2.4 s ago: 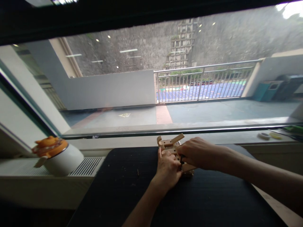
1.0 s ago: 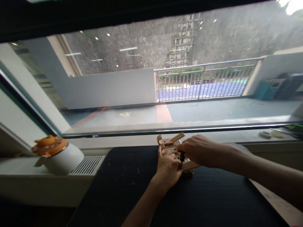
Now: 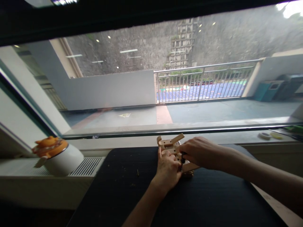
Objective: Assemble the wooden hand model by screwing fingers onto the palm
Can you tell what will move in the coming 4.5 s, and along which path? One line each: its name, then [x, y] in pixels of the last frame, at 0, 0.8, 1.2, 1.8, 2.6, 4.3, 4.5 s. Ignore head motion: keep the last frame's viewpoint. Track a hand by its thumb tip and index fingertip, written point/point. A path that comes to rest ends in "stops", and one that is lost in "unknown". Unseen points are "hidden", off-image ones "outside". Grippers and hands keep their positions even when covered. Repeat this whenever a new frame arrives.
wooden hand model: [176, 156] [175, 155] [176, 158] [175, 159] [175, 159] [179, 163] [179, 169]
black-handled screwdriver: [183, 158] [184, 160] [183, 161] [187, 159] [186, 157] [198, 160] [202, 160]
left hand: [184, 170]/[182, 170] [180, 171]/[181, 171] [169, 171]/[172, 160] [166, 171]/[168, 165] [164, 169]/[162, 166] [161, 131]/[164, 143] [162, 145]/[159, 157]

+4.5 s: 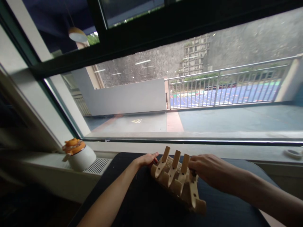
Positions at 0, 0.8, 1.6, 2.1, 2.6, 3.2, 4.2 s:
wooden hand model: [177, 180] [178, 192] [178, 192] [179, 192] [178, 191] [175, 180] [173, 176]
black-handled screwdriver: [194, 173] [192, 170] [188, 168] [190, 168] [190, 167] [186, 173] [186, 169]
left hand: [161, 153]/[159, 165] [157, 160]/[159, 162] [177, 161]/[183, 160] [179, 162]/[185, 156] [169, 209]/[165, 194] [150, 171]/[148, 166] [178, 209]/[166, 183]
right hand: [198, 169]/[193, 176] [193, 167]/[192, 173] [191, 165]/[188, 170] [189, 160]/[192, 164] [187, 160]/[192, 165] [181, 164]/[187, 171] [184, 169]/[187, 170]

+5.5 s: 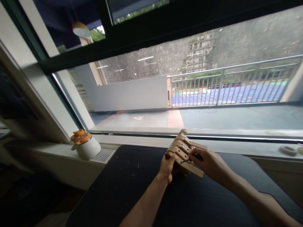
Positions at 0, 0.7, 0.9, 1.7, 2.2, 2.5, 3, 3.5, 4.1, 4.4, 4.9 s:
wooden hand model: [183, 155] [153, 145] [158, 147] [159, 147] [159, 146] [158, 147] [158, 147] [159, 147] [159, 148] [159, 148] [160, 151]
black-handled screwdriver: [196, 156] [162, 163] [163, 163] [163, 163] [162, 163] [162, 163] [162, 164] [163, 163] [161, 162] [161, 162] [174, 158]
left hand: [178, 156]/[175, 153] [149, 150]/[146, 144] [151, 151]/[150, 146] [147, 152]/[146, 148] [150, 146]/[153, 143] [151, 146]/[150, 137] [151, 151]/[152, 137] [151, 150]/[151, 137] [150, 151]/[152, 137] [150, 150]/[152, 137] [155, 153]/[154, 137]
right hand: [191, 156]/[191, 158] [162, 163]/[159, 162] [165, 164]/[161, 162] [163, 163]/[160, 161] [163, 164]/[161, 162] [162, 164]/[161, 161] [163, 165]/[160, 161] [163, 164]/[160, 161] [162, 164]/[158, 159] [161, 164]/[158, 159] [170, 156]/[170, 160]

